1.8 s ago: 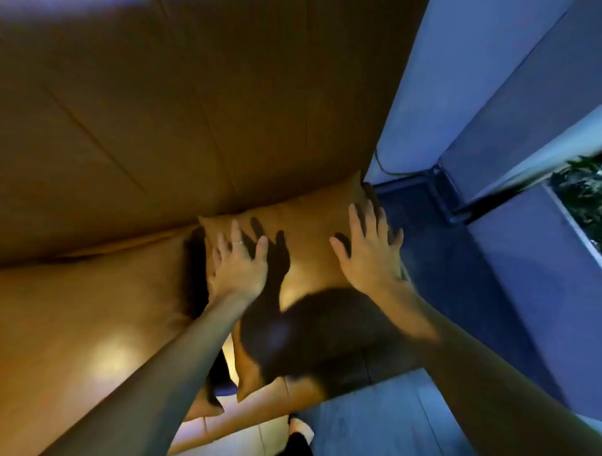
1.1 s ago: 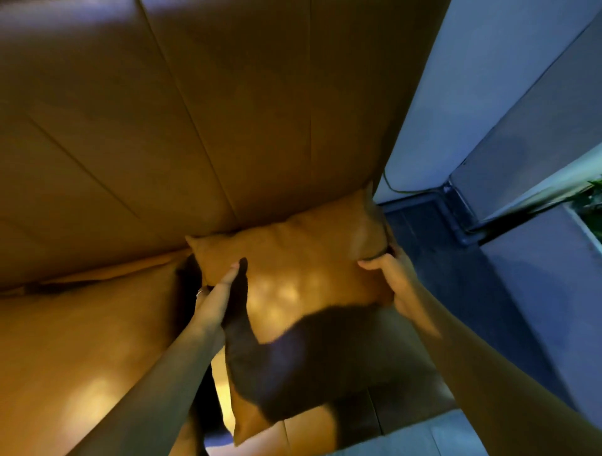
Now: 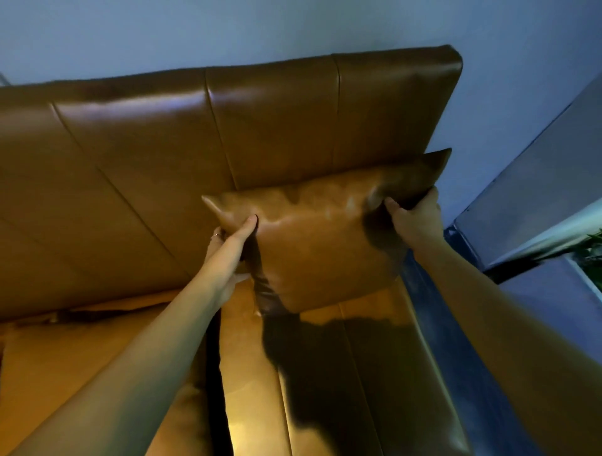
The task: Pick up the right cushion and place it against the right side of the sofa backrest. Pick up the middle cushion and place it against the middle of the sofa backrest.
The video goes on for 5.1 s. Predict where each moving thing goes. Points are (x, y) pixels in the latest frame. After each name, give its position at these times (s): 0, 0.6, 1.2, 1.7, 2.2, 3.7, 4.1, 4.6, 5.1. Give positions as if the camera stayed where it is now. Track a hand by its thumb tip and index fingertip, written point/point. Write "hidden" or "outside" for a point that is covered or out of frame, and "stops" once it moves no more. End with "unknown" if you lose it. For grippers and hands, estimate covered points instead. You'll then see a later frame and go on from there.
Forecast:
brown leather cushion: (325, 240) (306, 248) stops
brown leather cushion: (85, 371) (85, 371) (102, 425) (87, 329) (96, 282) (152, 271) stops
left hand: (253, 219)/(229, 224) (54, 310)/(21, 282) (19, 388)/(16, 395) outside outside outside outside outside outside
right hand: (387, 200)/(425, 187) (157, 312)/(168, 264) (156, 358)/(193, 345) (140, 324)/(188, 282) (137, 259)/(190, 238) outside outside outside outside

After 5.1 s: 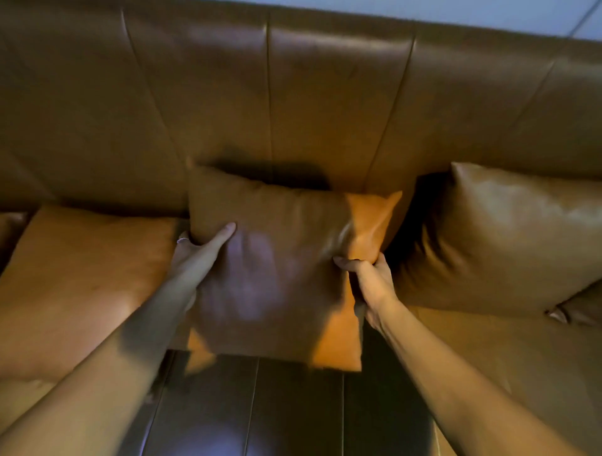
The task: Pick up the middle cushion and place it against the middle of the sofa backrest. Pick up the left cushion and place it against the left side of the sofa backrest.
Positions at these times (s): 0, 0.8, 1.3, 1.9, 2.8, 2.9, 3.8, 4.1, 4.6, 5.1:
brown leather cushion: (280, 268) (297, 224) (295, 224) (307, 225) stops
brown leather cushion: (80, 287) (80, 287) (80, 287) (80, 287) (80, 287) (80, 287) (68, 224) (72, 200) (83, 201) (98, 203)
left hand: (234, 217)/(204, 223) (245, 172)/(222, 192) (245, 186)/(212, 193) (75, 211)/(10, 149) outside outside outside outside outside outside
right hand: (339, 255)/(360, 243) (358, 207)/(386, 207) (355, 207)/(405, 198) (143, 229)/(188, 145) (42, 297)/(104, 259) (75, 280)/(135, 255) (116, 239)/(160, 211) (99, 178)/(170, 175) (112, 179)/(170, 176) outside

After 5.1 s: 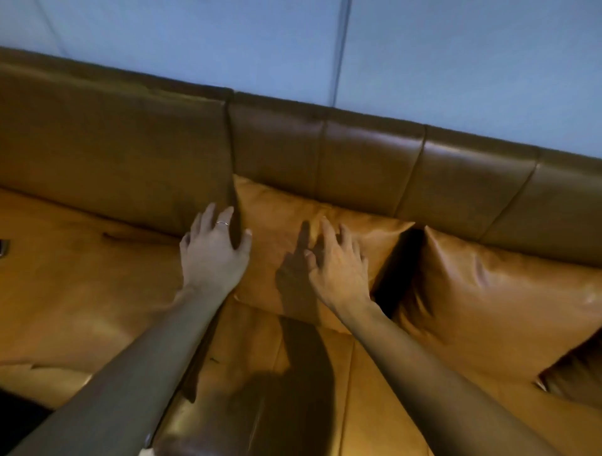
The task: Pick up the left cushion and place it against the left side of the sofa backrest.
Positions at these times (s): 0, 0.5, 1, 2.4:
brown leather cushion: (99, 301) (99, 301) (99, 301) (169, 226)
left hand: (248, 228)/(228, 205) (58, 265)/(9, 245) (56, 265)/(31, 263) (109, 180)/(101, 188)
right hand: (307, 249)/(325, 217) (142, 290)/(158, 241) (142, 280)/(178, 265) (179, 205)/(222, 210)

